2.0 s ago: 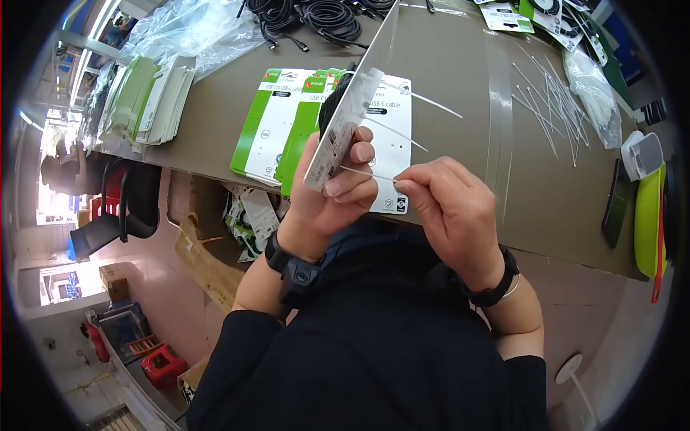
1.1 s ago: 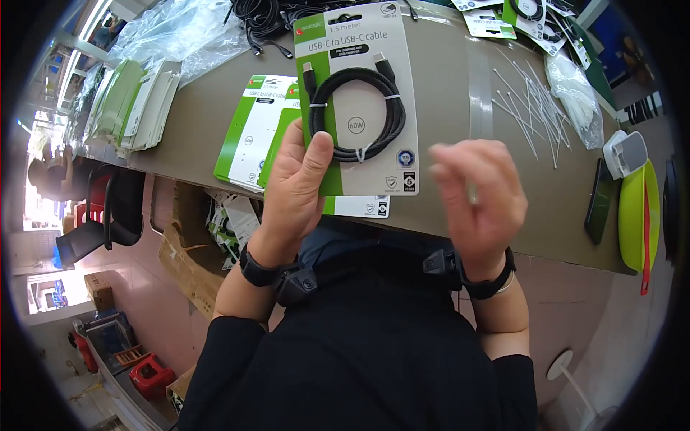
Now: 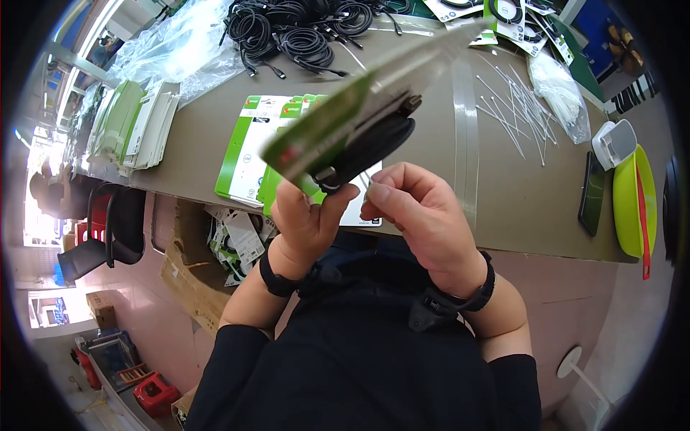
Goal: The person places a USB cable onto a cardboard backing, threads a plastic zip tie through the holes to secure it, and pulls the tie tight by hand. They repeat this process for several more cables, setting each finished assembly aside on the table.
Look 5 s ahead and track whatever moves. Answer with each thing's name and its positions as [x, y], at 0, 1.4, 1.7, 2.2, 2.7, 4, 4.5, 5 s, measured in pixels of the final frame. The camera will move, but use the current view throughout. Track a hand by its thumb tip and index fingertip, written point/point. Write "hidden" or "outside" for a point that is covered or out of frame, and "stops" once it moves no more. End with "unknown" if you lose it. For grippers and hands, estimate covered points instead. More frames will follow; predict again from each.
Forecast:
green-white card with attached cable: [367, 113] [449, 237] [450, 231] [376, 114] [390, 118] [458, 64] [452, 0] [452, 0]
white zip tie: [365, 180] hidden hidden [365, 189] [380, 188] hidden hidden hidden
fanned stack of backing cards: [264, 156] [264, 156] [264, 156] [264, 156] [264, 156] [264, 156] [264, 156] [276, 147]
left hand: [350, 188]/[313, 159] [353, 211]/[340, 201] [366, 210]/[344, 198] [341, 167]/[339, 128] [349, 174]/[350, 135] [342, 157]/[330, 136] [337, 163]/[334, 146] [346, 163]/[337, 133]
right hand: [374, 189]/[369, 193] [398, 252]/[385, 242] [379, 231]/[369, 222] [403, 167]/[392, 153] [402, 189]/[404, 163] [513, 76]/[499, 71] [413, 77]/[404, 78] [397, 101]/[392, 99]

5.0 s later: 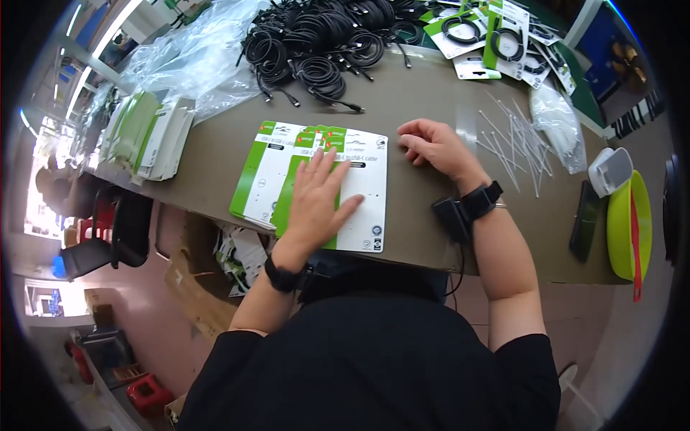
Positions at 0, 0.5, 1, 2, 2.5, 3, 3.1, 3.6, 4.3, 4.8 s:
coiled black USB cable: [320, 78] [320, 78] [332, 68] [396, 229] [399, 249] [430, 167] [437, 171] [393, 221] [393, 228] [392, 222]
green-white backing card: [354, 192] [373, 201] [377, 201] [387, 234] stops
left hand: [354, 195]/[347, 167] [322, 116]/[333, 88] [311, 70]/[316, 73] [384, 216]/[384, 217] [389, 223]/[392, 238] [396, 219]/[391, 196] [396, 215]/[396, 201] [344, 186]/[372, 227] [387, 209]/[400, 193] [373, 209]/[380, 199]
right hand: [403, 138]/[398, 135] [394, 171]/[390, 138] [394, 173]/[389, 139] [428, 189]/[421, 177] [431, 177]/[416, 172] [439, 179]/[424, 161] [456, 178]/[437, 163] [422, 204]/[397, 189] [415, 196]/[396, 188] [444, 219]/[439, 200]

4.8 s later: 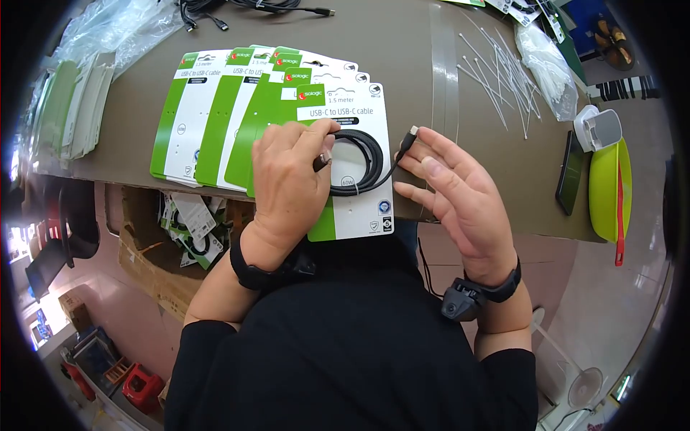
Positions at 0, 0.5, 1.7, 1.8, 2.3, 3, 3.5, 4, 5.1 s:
coiled black USB cable: [354, 162] [360, 173] [243, 63] [249, 65] [270, 75] [294, 87] [309, 93] [373, 142] [352, 146]
green-white backing card: [345, 162] [355, 166] [327, 71] [327, 76] [342, 89] [371, 78] [372, 65] [403, 151] [371, 178]
white zip tie: hidden hidden [473, 71] [473, 71] [462, 78] [457, 125] [425, 124] hidden [378, 159]
left hand: [326, 145]/[335, 131] [330, 147]/[342, 130] [276, 113]/[285, 73] [277, 114]/[290, 76] [293, 115]/[305, 83] [325, 119]/[342, 93] [339, 136]/[345, 102] [342, 170]/[367, 133] [339, 200]/[363, 185]
right hand: [430, 158]/[417, 131] [378, 146]/[372, 119] [488, 80]/[482, 66] [487, 81]/[480, 70] [480, 86]/[475, 80] [473, 145]/[501, 135] [441, 142]/[466, 133] [459, 159]/[484, 138] [392, 161]/[395, 147]

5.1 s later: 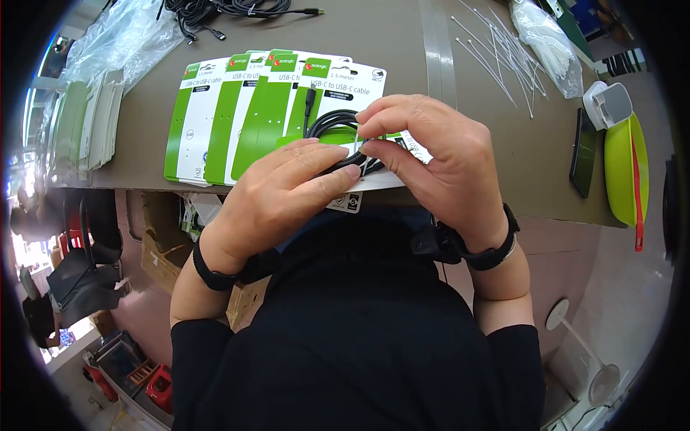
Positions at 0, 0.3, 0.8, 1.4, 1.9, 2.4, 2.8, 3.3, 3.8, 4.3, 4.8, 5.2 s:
coiled black USB cable: [340, 135] [342, 129] [341, 145] hidden hidden hidden hidden hidden [274, 148] [257, 155] [339, 160] [345, 159]
green-white backing card: [361, 164] [369, 148] [360, 158] [348, 154] [349, 163] [350, 163] [351, 163] [348, 163] [346, 163] [323, 166] [337, 171] [353, 161]
white zip tie: [357, 142] [348, 143] [345, 162] [371, 148] [367, 143] [371, 148] [371, 147] [364, 147] [379, 134] [366, 158] [340, 216] [357, 211]
left hand: [332, 188]/[352, 171] [327, 183]/[343, 165] [313, 179]/[326, 155] [340, 105]/[344, 51] [353, 157]/[354, 148] [353, 152]/[355, 144] [353, 152]/[354, 142] [348, 153]/[346, 142] [350, 168]/[370, 139] [337, 161]/[338, 130] [249, 144]/[243, 117] [320, 147]/[324, 120]
right hand: [376, 144]/[374, 130] [377, 182]/[370, 170] [378, 223]/[363, 215] [391, 159]/[390, 147] [389, 145]/[387, 142] [387, 158]/[388, 148] [386, 155]/[388, 145] [374, 154]/[380, 143] [387, 135]/[391, 130] [383, 166]/[382, 140] [385, 211]/[371, 192] [371, 153]/[363, 122]

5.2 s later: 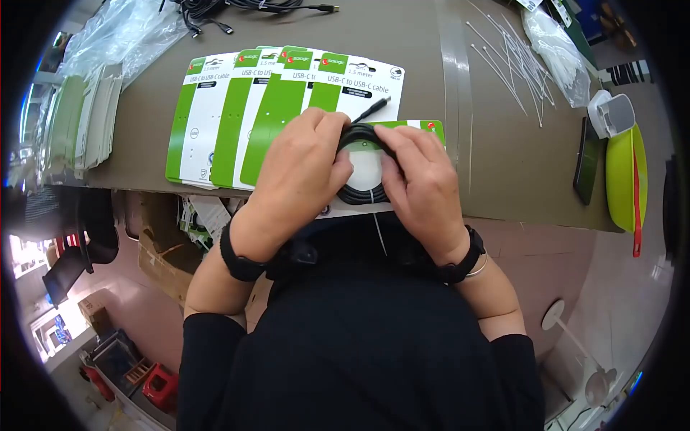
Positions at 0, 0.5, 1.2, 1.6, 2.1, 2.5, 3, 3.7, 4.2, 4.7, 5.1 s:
coiled black USB cable: [364, 165] [355, 170] [355, 180] [356, 174] [320, 151] [243, 153] [271, 152] [314, 153] [359, 125] [382, 140] [399, 145]
green-white backing card: [372, 167] [364, 165] [366, 173] [377, 162] [347, 126] [266, 121] [216, 119] [361, 109] [396, 102] [400, 107] [411, 112]
white zip tie: [376, 219] [377, 215] [383, 222] [379, 202] [381, 171] [318, 178] [244, 224] [402, 193] hidden hidden hidden
white zip tie: hidden hidden hidden hidden [484, 48] [449, 85] [371, 115] [275, 146] [435, 152] [412, 125] [399, 145]
left hand: [338, 151]/[342, 123] [328, 162]/[355, 131] [344, 159]/[334, 142] [339, 154]/[334, 148] [294, 137]/[310, 111] [242, 143]/[295, 110] [205, 131]/[306, 99] [262, 132]/[315, 93] [336, 139]/[333, 90] [367, 138]/[375, 113] [381, 148]/[379, 106]
right hand: [390, 160]/[385, 128] [386, 156]/[376, 123] [384, 158]/[375, 134] [477, 119]/[480, 91] [497, 61]/[491, 54] [487, 80]/[483, 71] [432, 120]/[433, 107] [437, 115]/[449, 86] [412, 160]/[402, 154] [422, 151]/[413, 160] [410, 163]/[414, 175]

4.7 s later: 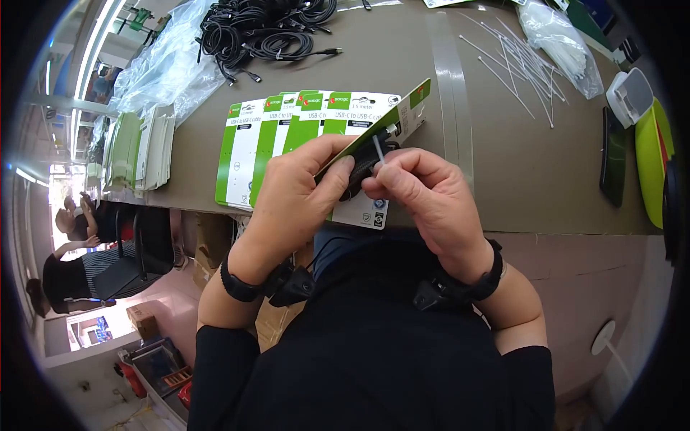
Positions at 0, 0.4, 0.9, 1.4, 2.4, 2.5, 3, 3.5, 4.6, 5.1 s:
coiled black USB cable: [363, 164] [377, 167] [380, 165] [391, 164] [353, 196] [344, 187] [350, 193] [351, 192] [335, 174] hidden
green-white backing card: [375, 135] [384, 137] [385, 141] [391, 150] [362, 174] [350, 171] [360, 184] [360, 180] [344, 152] [304, 144]
white zip tie: hidden hidden hidden hidden [373, 208] [366, 199] [373, 199] [379, 199] [368, 171] [300, 140]
white zip tie: [378, 149] [373, 167] [371, 167] [345, 138] [336, 169] [330, 162] [339, 169] [335, 169] [302, 160] [362, 160]
left hand: [348, 164]/[357, 143] [360, 171]/[356, 137] [360, 176]/[360, 149] [365, 187]/[370, 158] [335, 189]/[329, 154] [331, 180]/[325, 151] [333, 187]/[330, 158] [334, 183]/[330, 157] [300, 169]/[299, 141] [306, 160]/[368, 157]
right hand: [389, 169]/[385, 178] [385, 181]/[391, 191] [382, 182]/[389, 191] [380, 177]/[385, 187] [403, 54]/[405, 40] [394, 103]/[399, 88] [361, 176]/[369, 163] [395, 189]/[401, 177] [446, 139]/[444, 127] [368, 164]/[364, 167]

